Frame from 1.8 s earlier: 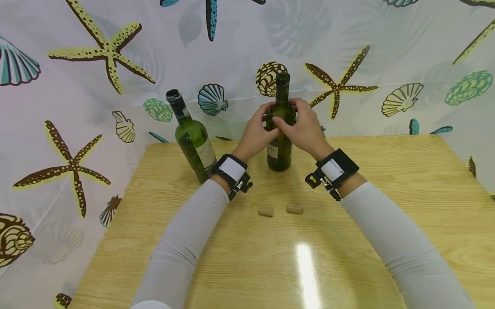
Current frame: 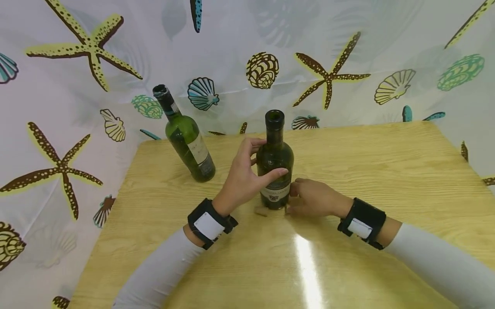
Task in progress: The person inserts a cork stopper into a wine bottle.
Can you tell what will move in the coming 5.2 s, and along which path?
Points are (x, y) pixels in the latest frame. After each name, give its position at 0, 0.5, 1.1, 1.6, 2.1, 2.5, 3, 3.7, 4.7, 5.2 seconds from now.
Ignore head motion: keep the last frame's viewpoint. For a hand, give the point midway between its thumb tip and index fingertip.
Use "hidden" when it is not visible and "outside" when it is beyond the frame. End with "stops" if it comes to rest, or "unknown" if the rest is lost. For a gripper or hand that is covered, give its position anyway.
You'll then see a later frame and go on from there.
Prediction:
dark green wine bottle: (275, 165) (277, 170) (277, 171) (278, 170) (280, 171) (280, 171) (281, 173) (283, 173) (283, 174) (288, 161)
tan cork stopper: (288, 209) (291, 220) (290, 126) (283, 110) (282, 112) (282, 113) (283, 115) (286, 114) (285, 116) (291, 101)
left hand: (275, 155) (278, 160) (279, 163) (283, 163) (283, 164) (283, 162) (287, 162) (285, 160) (281, 160) (286, 148)
right hand: (287, 201) (291, 216) (287, 131) (282, 117) (281, 120) (279, 118) (283, 123) (284, 116) (286, 166) (292, 153)

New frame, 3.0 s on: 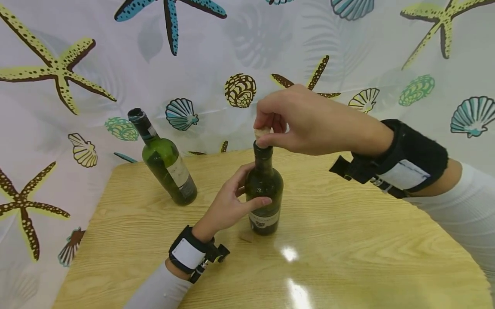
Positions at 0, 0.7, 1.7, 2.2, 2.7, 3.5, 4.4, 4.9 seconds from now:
dark green wine bottle: (264, 190) (265, 191) (266, 192) (271, 178) (276, 144) (276, 135) stops
light green wine bottle: (163, 160) (163, 160) (163, 160) (163, 160) (163, 160) (163, 160) (179, 166) (226, 180)
tan cork stopper: (262, 135) (265, 134) (264, 134) (269, 120) (276, 86) (277, 79) stops
tan cork stopper: (246, 237) (246, 237) (246, 237) (246, 237) (246, 237) (246, 237) (238, 244) (268, 212)
left hand: (269, 179) (267, 176) (263, 177) (267, 164) (273, 132) (199, 139) (181, 154) (226, 170)
right hand: (263, 141) (263, 135) (268, 183) (274, 168) (279, 136) (257, 177) (243, 238) (260, 206)

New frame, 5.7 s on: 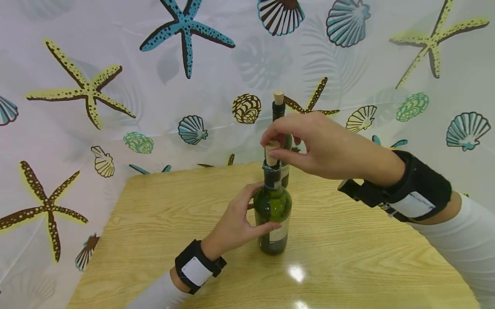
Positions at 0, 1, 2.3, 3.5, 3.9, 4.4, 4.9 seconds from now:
light green wine bottle: (272, 210) (277, 218) (283, 219) (277, 216) (279, 217) (256, 207) (237, 166)
tan cork stopper: (271, 154) (277, 167) (285, 167) (286, 162) (287, 162) (256, 153) (229, 115)
left hand: (275, 201) (276, 202) (288, 205) (289, 202) (277, 204) (258, 192) (236, 154)
right hand: (267, 153) (278, 170) (283, 171) (280, 174) (282, 204) (261, 194) (239, 156)

